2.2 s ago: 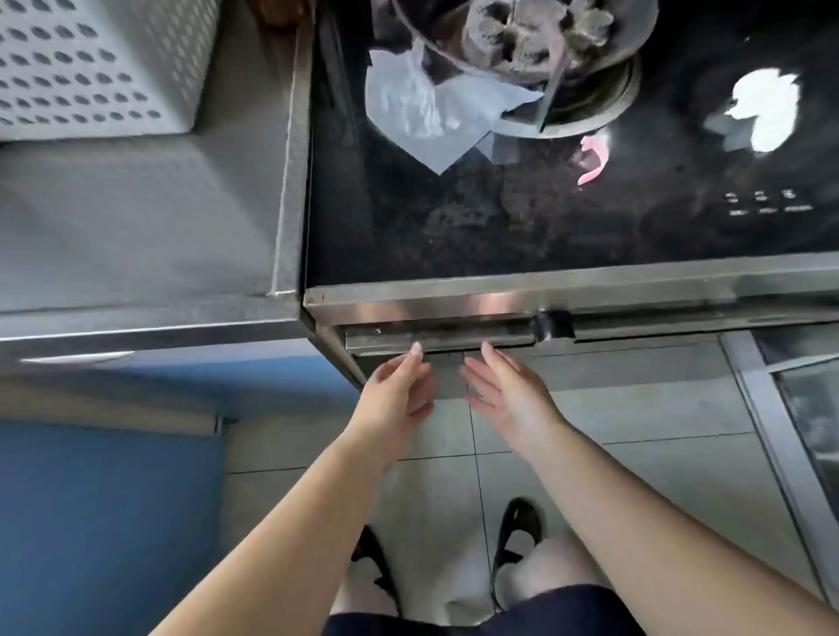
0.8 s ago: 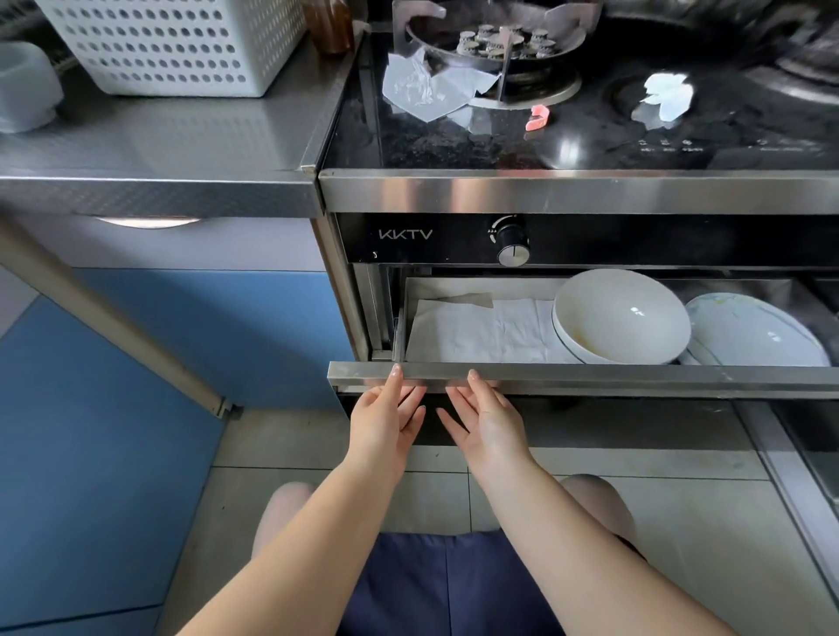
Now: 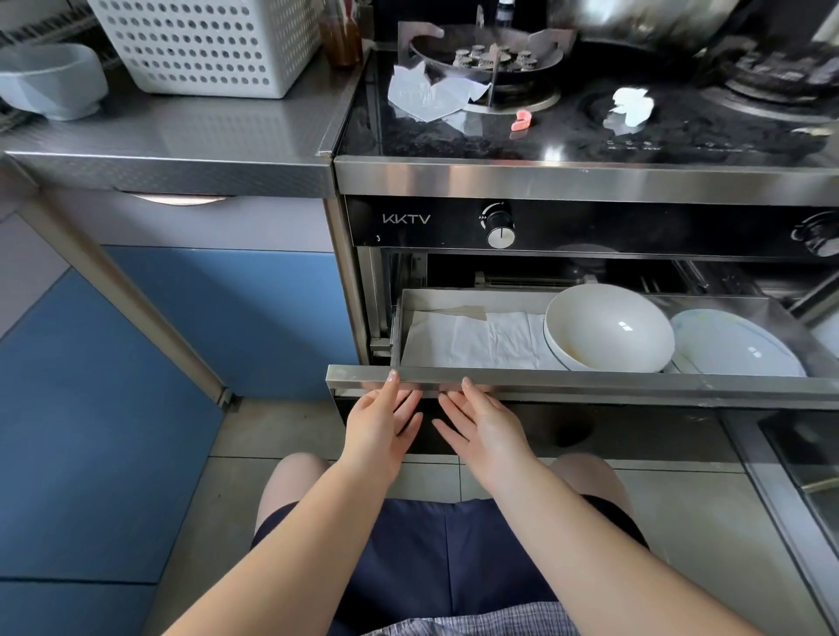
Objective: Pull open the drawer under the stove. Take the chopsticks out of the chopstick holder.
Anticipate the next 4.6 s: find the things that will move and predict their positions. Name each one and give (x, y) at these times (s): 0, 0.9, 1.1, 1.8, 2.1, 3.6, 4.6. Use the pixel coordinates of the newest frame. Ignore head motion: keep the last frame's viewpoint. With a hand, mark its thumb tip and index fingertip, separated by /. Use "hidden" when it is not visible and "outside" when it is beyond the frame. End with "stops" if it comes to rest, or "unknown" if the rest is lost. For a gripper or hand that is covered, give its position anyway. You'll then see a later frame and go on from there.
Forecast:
stainless steel dish drawer: (603, 357) (410, 334) stops
left hand: (397, 372)/(407, 380) (62, 43)/(65, 46) outside unknown
right hand: (458, 381)/(453, 384) (96, 43)/(82, 15) outside unknown

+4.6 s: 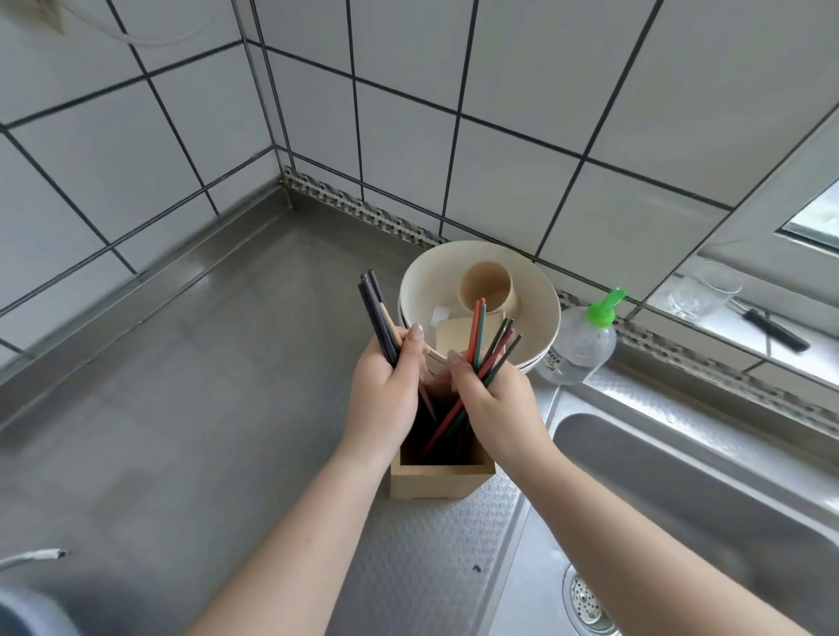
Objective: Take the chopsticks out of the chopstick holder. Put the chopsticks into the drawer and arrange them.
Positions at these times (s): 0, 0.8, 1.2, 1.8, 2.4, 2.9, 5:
bunch of black and wooden chopsticks: (393, 348) (799, 539) hidden hidden hidden hidden hidden
left hand: (415, 324)/(425, 351) outside unknown
right hand: (454, 353)/(457, 382) outside unknown

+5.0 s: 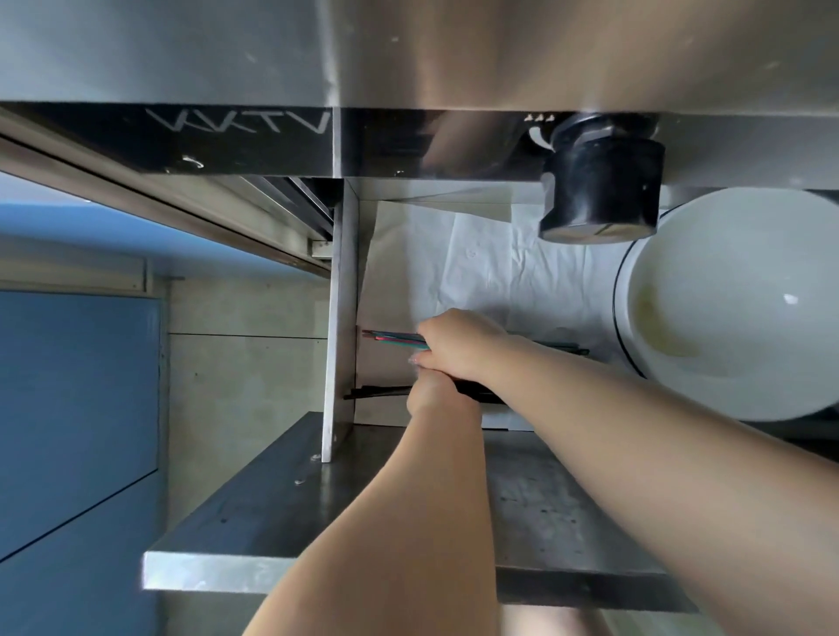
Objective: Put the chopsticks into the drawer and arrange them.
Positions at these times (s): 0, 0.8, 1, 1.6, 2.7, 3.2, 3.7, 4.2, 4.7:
bunch of black and wooden chopsticks: hidden hidden (462, 377) (480, 378) (465, 383) (466, 382) (461, 379) (462, 391) (463, 396)
right hand: (411, 351)/(431, 343) (424, 358)/(420, 332) (432, 362)/(423, 332) (527, 411)/(499, 351) (526, 393)/(490, 343) (540, 406)/(505, 380) (539, 408)/(496, 382) (534, 418)/(495, 398) (545, 428)/(503, 413)

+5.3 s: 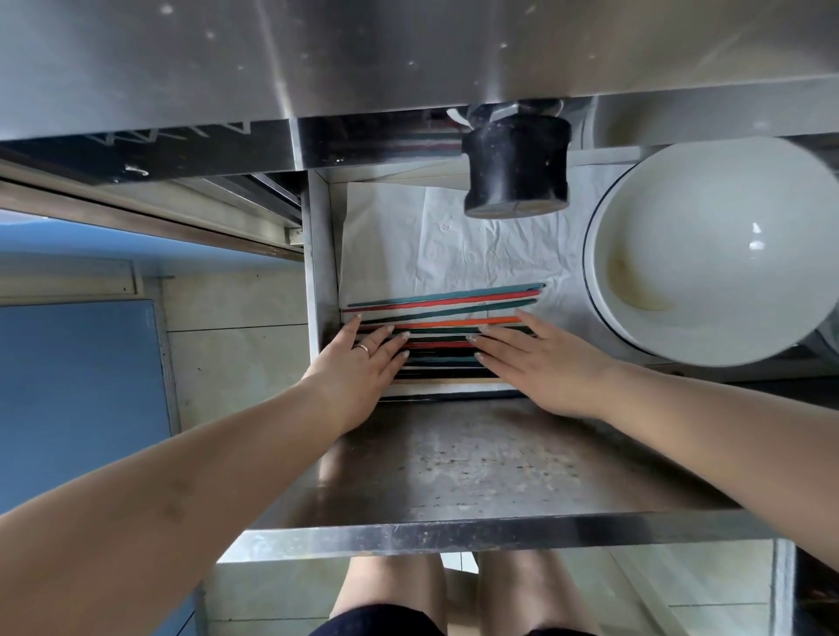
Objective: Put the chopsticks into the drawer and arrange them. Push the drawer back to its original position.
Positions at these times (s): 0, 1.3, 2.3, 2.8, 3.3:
stainless steel dish drawer: (610, 350) (610, 350) (700, 321) (697, 278) (704, 208)
bunch of black and wooden chopsticks: (443, 368) (479, 407) stops
bunch of red and teal chopsticks: (446, 316) (468, 353) stops
left hand: (379, 378)/(410, 342) (411, 324)/(420, 302) (453, 587)/(479, 608) (431, 484)/(438, 452) (446, 335)/(488, 315)
right hand: (518, 371)/(479, 348) (505, 327)/(487, 291) (708, 585)/(641, 527) (702, 468)/(640, 438) (677, 252)/(631, 251)

